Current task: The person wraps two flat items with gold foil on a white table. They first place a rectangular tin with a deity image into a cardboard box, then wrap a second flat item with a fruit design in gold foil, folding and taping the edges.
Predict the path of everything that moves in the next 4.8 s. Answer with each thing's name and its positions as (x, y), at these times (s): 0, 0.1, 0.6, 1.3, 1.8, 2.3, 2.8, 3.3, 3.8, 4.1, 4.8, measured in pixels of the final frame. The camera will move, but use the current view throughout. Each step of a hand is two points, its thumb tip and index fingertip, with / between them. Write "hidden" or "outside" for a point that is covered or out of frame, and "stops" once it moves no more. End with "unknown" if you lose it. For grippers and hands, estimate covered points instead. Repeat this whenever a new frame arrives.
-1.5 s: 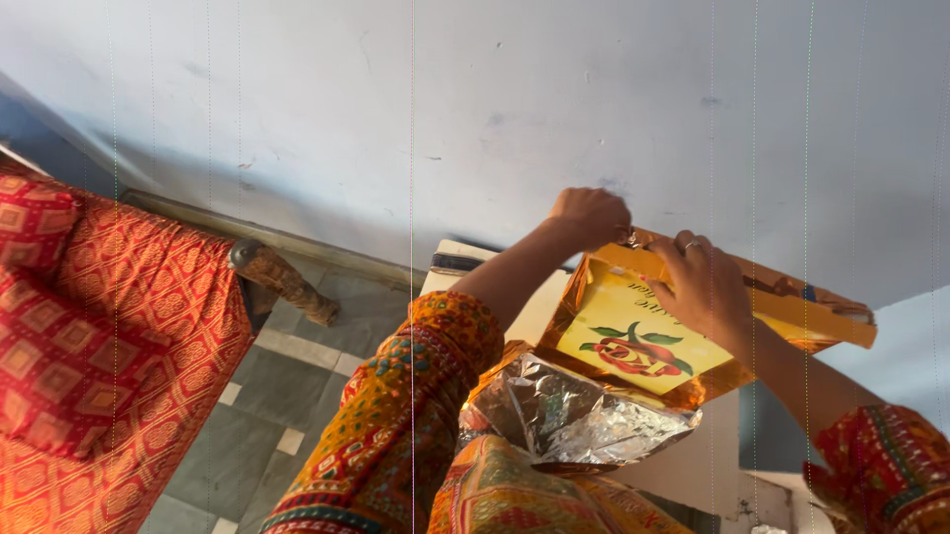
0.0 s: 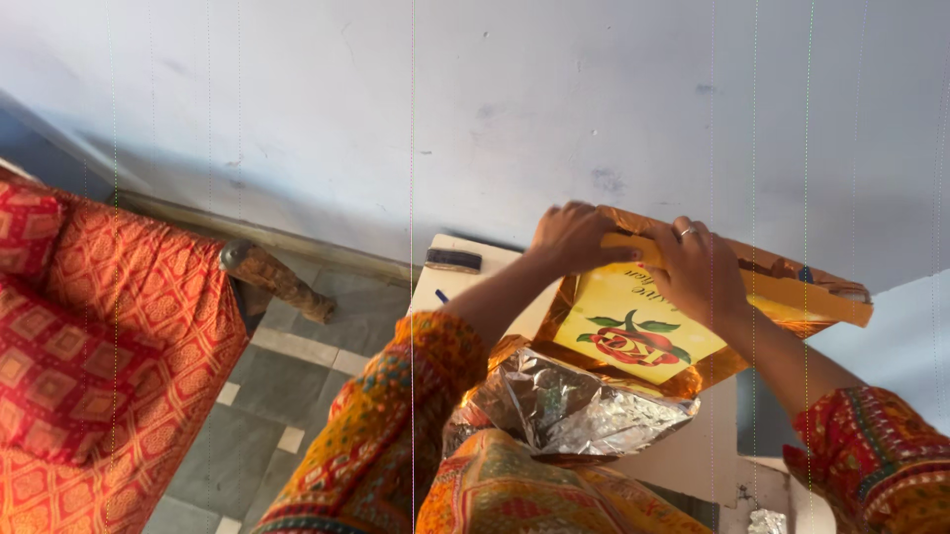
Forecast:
flat yellow box with rose print: (668, 314) (664, 314) (667, 316) (666, 315) (665, 315) (668, 323) (667, 321) (669, 324) (667, 324) (652, 302) (657, 256)
left hand: (636, 264)/(611, 240) (638, 264)/(617, 239) (619, 232)/(625, 225) (602, 221)/(613, 211) (605, 238)/(605, 224) (642, 268)/(635, 211) (645, 285)/(653, 228) (648, 287)/(653, 233) (644, 283)/(648, 239) (617, 241)/(629, 212) (606, 229)/(624, 179)
right hand: (643, 268)/(658, 233) (646, 269)/(658, 232) (651, 264)/(662, 224) (646, 269)/(653, 227) (650, 275)/(652, 232) (649, 277)/(661, 238) (716, 287)/(750, 212) (711, 312)/(727, 250) (716, 304)/(729, 262) (694, 288)/(707, 240) (721, 282)/(743, 206)

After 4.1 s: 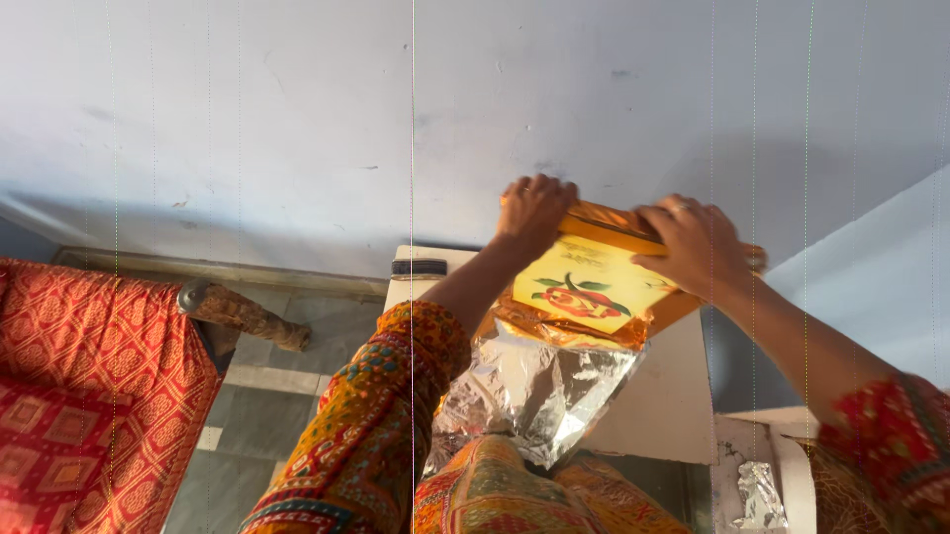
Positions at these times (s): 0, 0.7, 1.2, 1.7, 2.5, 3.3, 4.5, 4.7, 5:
flat yellow box with rose print: (606, 274) (607, 229) (605, 240) (615, 217) (616, 237) stops
gold foil wrapping sheet: (546, 378) (549, 371) (570, 387) (591, 403) (550, 419) (541, 413) (603, 422) (614, 403) (632, 378)
left hand: (561, 222)/(569, 192) (550, 211)/(559, 159) (566, 239)/(560, 189) (551, 318)/(528, 288) (475, 438)/(460, 425) (460, 426)/(433, 407) (532, 316)/(543, 324) (534, 292)/(551, 296) (535, 278)/(549, 284)
right hand: (639, 259)/(645, 211) (664, 249)/(675, 172) (665, 279)/(689, 208) (646, 366)/(646, 298) (566, 479)/(556, 421) (543, 474)/(540, 425) (605, 451)/(625, 377) (614, 429)/(623, 354) (666, 350)/(639, 320)

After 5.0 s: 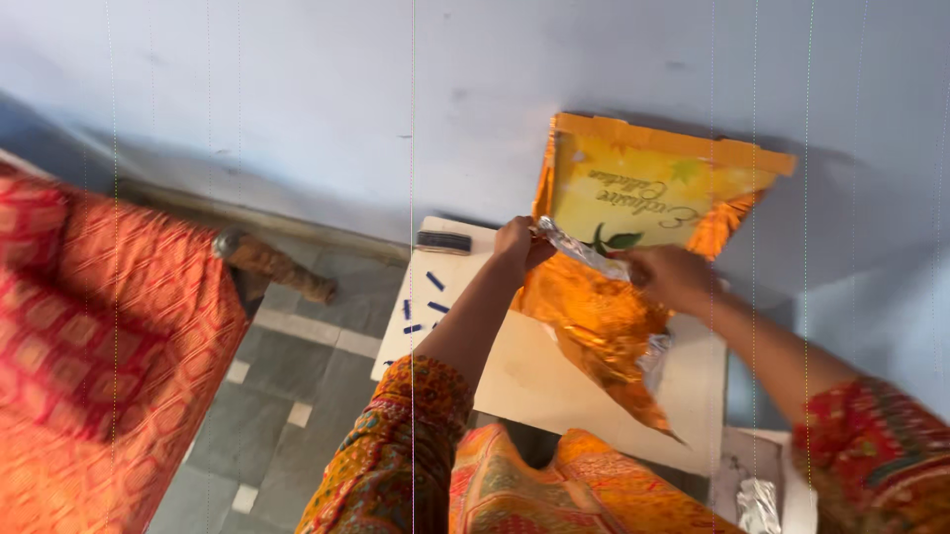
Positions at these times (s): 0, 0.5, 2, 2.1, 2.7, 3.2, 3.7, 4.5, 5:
flat yellow box with rose print: (631, 215) (631, 215) (631, 215) (631, 215) (595, 248) (597, 247) (597, 256) (610, 267) (574, 296)
gold foil wrapping sheet: (601, 311) (619, 295) (590, 291) (588, 287) (571, 268) (573, 265) (576, 271) (586, 276) (527, 270)
left hand: (527, 218)/(539, 227) (550, 239)/(532, 209) (542, 183)/(538, 186) (548, 191)/(540, 188) (514, 163)/(503, 165) (531, 189)/(500, 150) (539, 190)/(503, 163) (555, 166)/(541, 145) (606, 154)/(600, 113)
right hand: (631, 280)/(612, 253) (634, 206)/(623, 197) (657, 266)/(654, 263) (650, 238)/(646, 229) (635, 197)/(641, 143) (636, 200)/(650, 154) (623, 208)/(651, 166) (637, 211)/(668, 190) (625, 244)/(645, 257)

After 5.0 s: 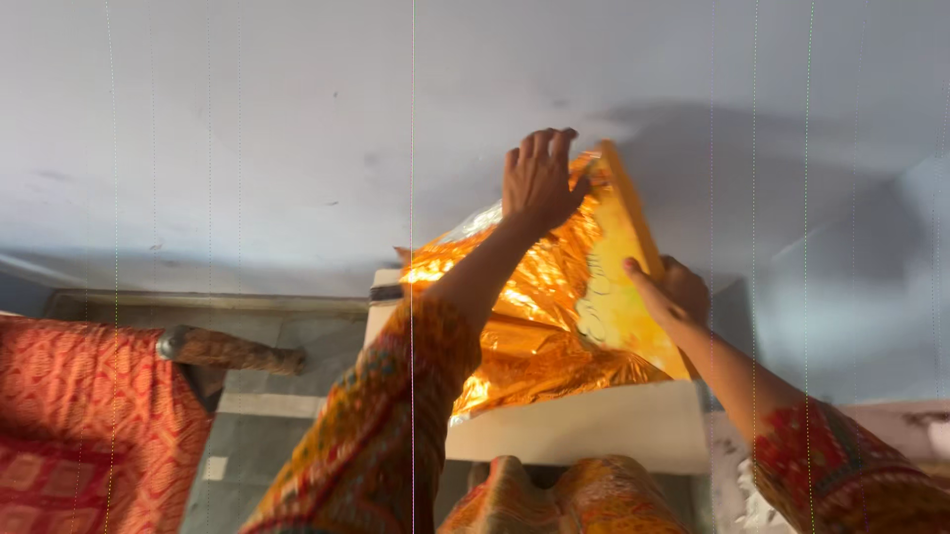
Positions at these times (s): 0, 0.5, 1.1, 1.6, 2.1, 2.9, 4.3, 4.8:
flat yellow box with rose print: (572, 297) (603, 350) (563, 353) (538, 367) (540, 345) (503, 328) (485, 333) (489, 331)
gold foil wrapping sheet: (527, 311) (580, 322) (552, 329) (531, 352) (543, 332) (524, 312) (512, 328) (513, 328)
left hand: (586, 175)/(570, 132) (522, 359)/(483, 324) (577, 435)/(555, 385) (543, 340)/(524, 308) (488, 286)/(472, 262) (498, 379)/(471, 338) (425, 346)/(405, 373) (421, 343)/(416, 368)
right hand: (624, 263)/(646, 268) (689, 366)/(696, 389) (646, 388)/(641, 396) (620, 327)/(661, 303) (557, 288)/(580, 246) (562, 366)/(559, 319) (479, 391)/(501, 356) (481, 408)/(503, 362)

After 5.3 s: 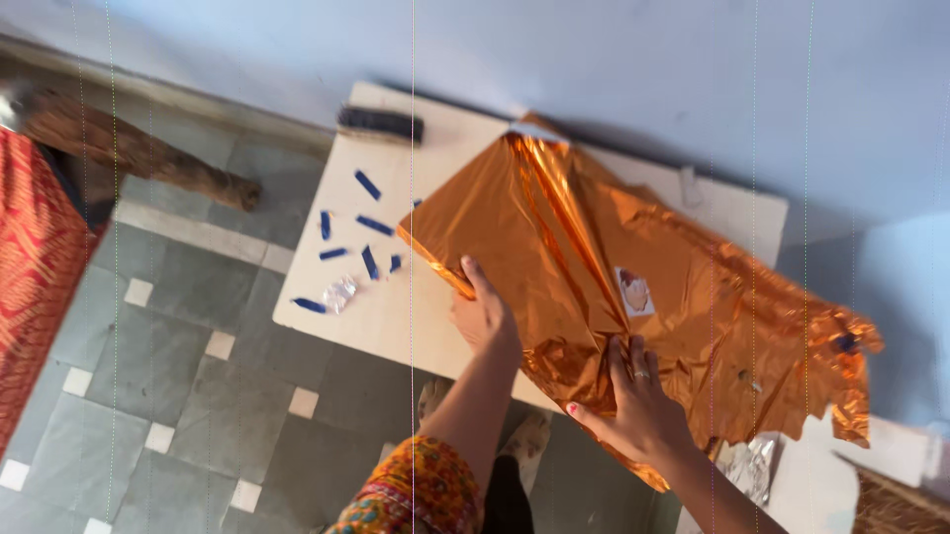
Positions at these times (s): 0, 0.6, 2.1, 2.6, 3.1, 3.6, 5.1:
flat yellow box with rose print: (586, 297) (570, 317) (753, 430) (659, 369) (644, 357) (626, 346) (636, 367)
gold foil wrapping sheet: (631, 304) (614, 391) (648, 451) (606, 391) (594, 368) (596, 356) (610, 378)
left hand: (471, 257)/(474, 273) (549, 185)/(498, 208) (669, 396)/(692, 362) (583, 332)/(609, 307) (479, 295)/(482, 280) (266, 242)/(287, 214) (708, 353)/(694, 347)
right hand: (574, 409)/(621, 339) (586, 447)/(619, 437) (839, 461)/(846, 353) (854, 427)/(876, 381) (803, 399)/(815, 343) (803, 408)/(807, 343) (798, 402)/(795, 368)

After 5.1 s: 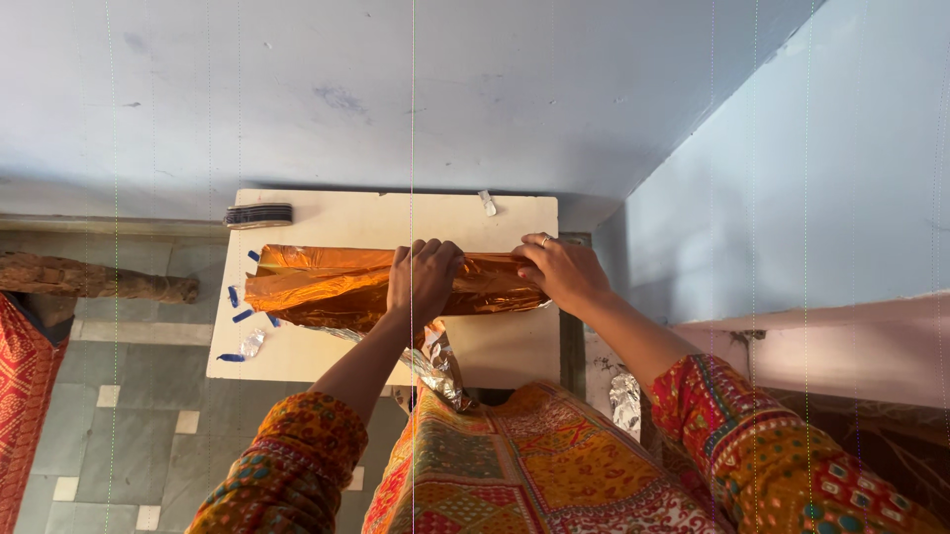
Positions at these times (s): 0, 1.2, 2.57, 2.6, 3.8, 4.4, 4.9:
left hand: (460, 258)/(457, 259) (466, 260)/(458, 270) (465, 260)/(457, 267) (465, 261)/(457, 267) (395, 260)/(374, 263) (397, 256)/(370, 257) (383, 240)/(365, 235)
right hand: (520, 272)/(518, 255) (499, 272)/(512, 266) (517, 267)/(532, 263) (517, 267)/(532, 262) (517, 262)/(529, 258) (509, 304)/(500, 252) (523, 310)/(504, 253)

